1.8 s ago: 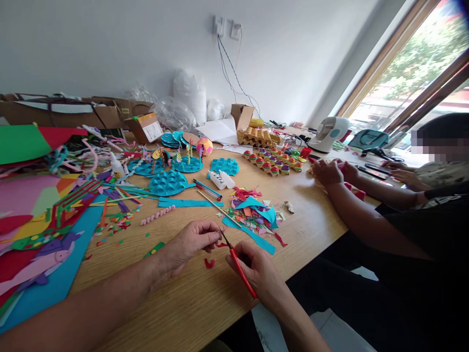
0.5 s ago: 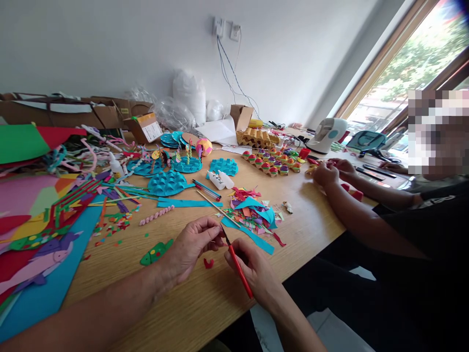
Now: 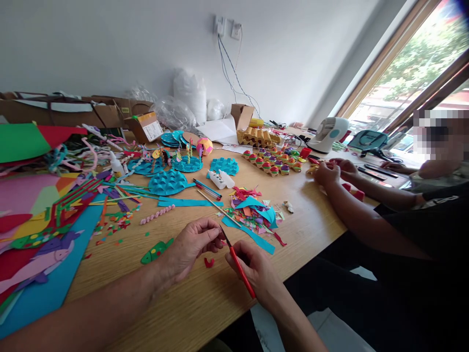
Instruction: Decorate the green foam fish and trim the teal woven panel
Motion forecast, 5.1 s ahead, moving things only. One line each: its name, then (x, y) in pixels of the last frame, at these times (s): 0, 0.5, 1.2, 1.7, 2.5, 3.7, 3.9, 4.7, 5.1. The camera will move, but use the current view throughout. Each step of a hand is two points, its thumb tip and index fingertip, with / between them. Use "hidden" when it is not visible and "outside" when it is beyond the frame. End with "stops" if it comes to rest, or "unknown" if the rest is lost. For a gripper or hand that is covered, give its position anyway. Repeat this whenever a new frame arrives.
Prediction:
red-handled scissors: (237, 262) (238, 264) (240, 263) (247, 249) stops
left hand: (224, 230)/(223, 236) (221, 231)/(220, 237) (219, 233)/(215, 238) (190, 229)/(187, 232) (169, 235)/(169, 240) (158, 241)/(160, 244) (139, 253)/(144, 257) (136, 260)/(143, 267) (137, 260)/(143, 266)
right hand: (225, 252)/(234, 266) (226, 255)/(234, 267) (229, 256)/(237, 269) (251, 251)/(253, 252) (175, 231)/(175, 236) (173, 234)/(170, 240) (171, 238)/(167, 243) (164, 244)/(162, 246) (164, 244)/(163, 245)

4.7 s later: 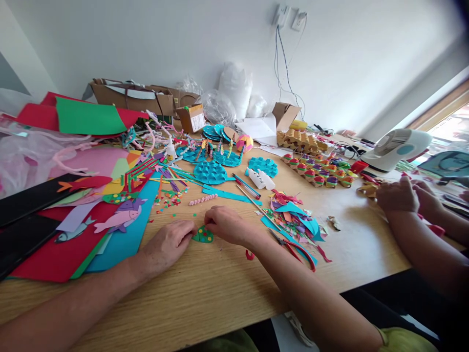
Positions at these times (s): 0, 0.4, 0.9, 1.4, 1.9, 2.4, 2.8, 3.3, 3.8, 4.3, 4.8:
left hand: (190, 234)/(194, 242) (190, 234)/(194, 241) (190, 233)/(195, 240) (189, 233)/(194, 239) (189, 233)/(194, 240) (191, 233)/(196, 238) (187, 231)/(193, 235) (182, 221)/(189, 223) (182, 218)/(186, 216) (173, 204)/(176, 199) (168, 182)/(170, 181)
right hand: (210, 227)/(206, 228) (209, 227)/(207, 228) (211, 222)/(206, 223) (209, 225)/(204, 227) (211, 226)/(205, 228) (230, 232)/(228, 240) (218, 286)/(213, 293) (214, 291)/(214, 298) stops

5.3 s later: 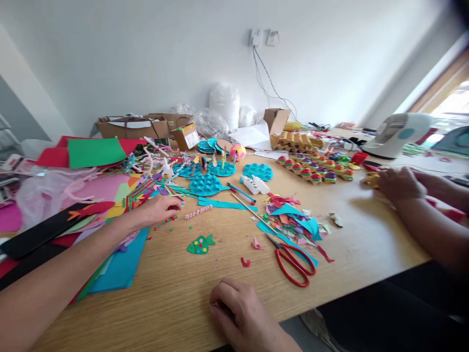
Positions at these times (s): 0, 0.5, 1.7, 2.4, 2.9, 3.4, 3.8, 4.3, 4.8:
red-handled scissors: (289, 258) (288, 258) (306, 237) (307, 219) (306, 226) (300, 227) (300, 227) (303, 225) (302, 221)
left hand: (180, 211)/(182, 214) (204, 210)/(203, 213) (220, 213)/(221, 218) (215, 212)/(215, 215) (208, 204)/(207, 207) (202, 203)/(201, 206) (184, 187)/(184, 188) (181, 191)/(181, 190) (189, 197)/(189, 195)
right hand: (218, 308)/(214, 312) (302, 268)/(293, 265) (302, 239)/(304, 242) (306, 219)/(307, 220) (306, 230)/(304, 227) (301, 228)/(297, 224) (297, 226)/(294, 222) (303, 226)/(299, 223) (299, 221)/(298, 220)

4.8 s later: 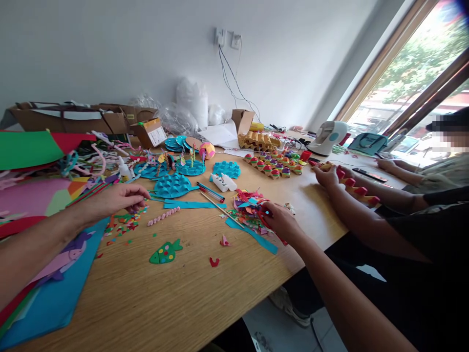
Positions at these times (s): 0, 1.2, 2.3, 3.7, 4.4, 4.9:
red-handled scissors: (262, 213) (260, 199) (264, 248) (240, 247) (238, 253) (237, 254)
small purple foam piece: hidden (245, 201) (241, 223) (234, 217) (228, 221) (223, 222)
left hand: (148, 201)/(149, 199) (244, 207)/(242, 207) (244, 217)/(240, 220) (236, 218)/(233, 221) (228, 220)/(228, 223) (224, 219)/(223, 221)
right hand: (260, 213)/(259, 213) (250, 201)/(254, 201) (258, 231)/(251, 247) (235, 234)/(235, 250) (231, 239)/(232, 258) (230, 243)/(228, 260)

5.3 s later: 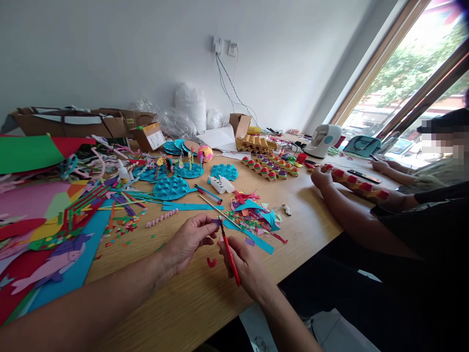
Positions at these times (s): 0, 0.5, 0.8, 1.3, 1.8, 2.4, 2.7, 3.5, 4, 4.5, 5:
red-handled scissors: (229, 253) (229, 255) (230, 256) (229, 257) (227, 258) (227, 259) (227, 258) (228, 261) stops
small purple foam piece: (217, 222) (215, 224) (215, 225) (215, 222) (214, 225) (212, 227) (212, 226) (214, 228) (213, 229) (211, 230) (212, 233)
left hand: (221, 225)/(220, 227) (219, 226)/(217, 227) (217, 225)/(215, 226) (218, 226)/(217, 228) (218, 229)/(216, 231) (215, 227)/(212, 230) (215, 228)/(214, 230) (216, 232)/(213, 234) (214, 230)/(210, 233) (214, 229)/(210, 233) (216, 234)/(212, 237)
right hand: (222, 240)/(222, 258) (222, 242)/(224, 261) (221, 244)/(225, 264) (221, 245)/(224, 265) (219, 246)/(222, 264) (218, 250)/(223, 268) (218, 250)/(222, 268) stops

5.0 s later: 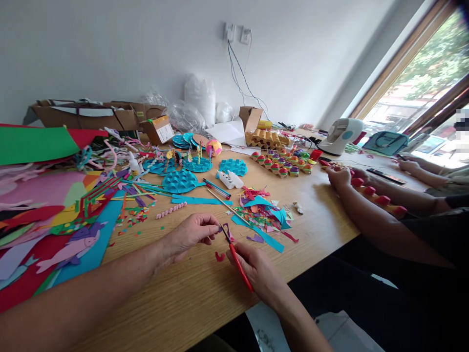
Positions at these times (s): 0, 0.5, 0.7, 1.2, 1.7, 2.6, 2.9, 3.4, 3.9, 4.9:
red-handled scissors: (237, 259) (237, 260) (243, 252) (254, 241) (251, 241) (253, 236) (253, 236) (253, 236) (253, 236) hidden
small purple foam piece: (221, 228) (220, 228) (217, 226) (203, 225) (192, 217) (183, 232) (180, 233) (178, 231) (176, 234) hidden
left hand: (225, 229)/(221, 232) (223, 227)/(220, 231) (221, 226)/(216, 229) (206, 224)/(201, 227) (195, 217)/(190, 221) (183, 230)/(183, 237) (180, 233)/(180, 238) (179, 230)/(176, 236) (179, 233)/(176, 239) (155, 250)/(161, 256)
right hand: (228, 248)/(228, 264) (229, 250)/(231, 267) (237, 243)/(244, 259) (254, 238)/(261, 242) (245, 224)/(244, 231) (188, 232)/(187, 238) (184, 233)/(184, 238) (183, 232)/(182, 236) (181, 234)/(180, 239) (181, 239)/(180, 242)

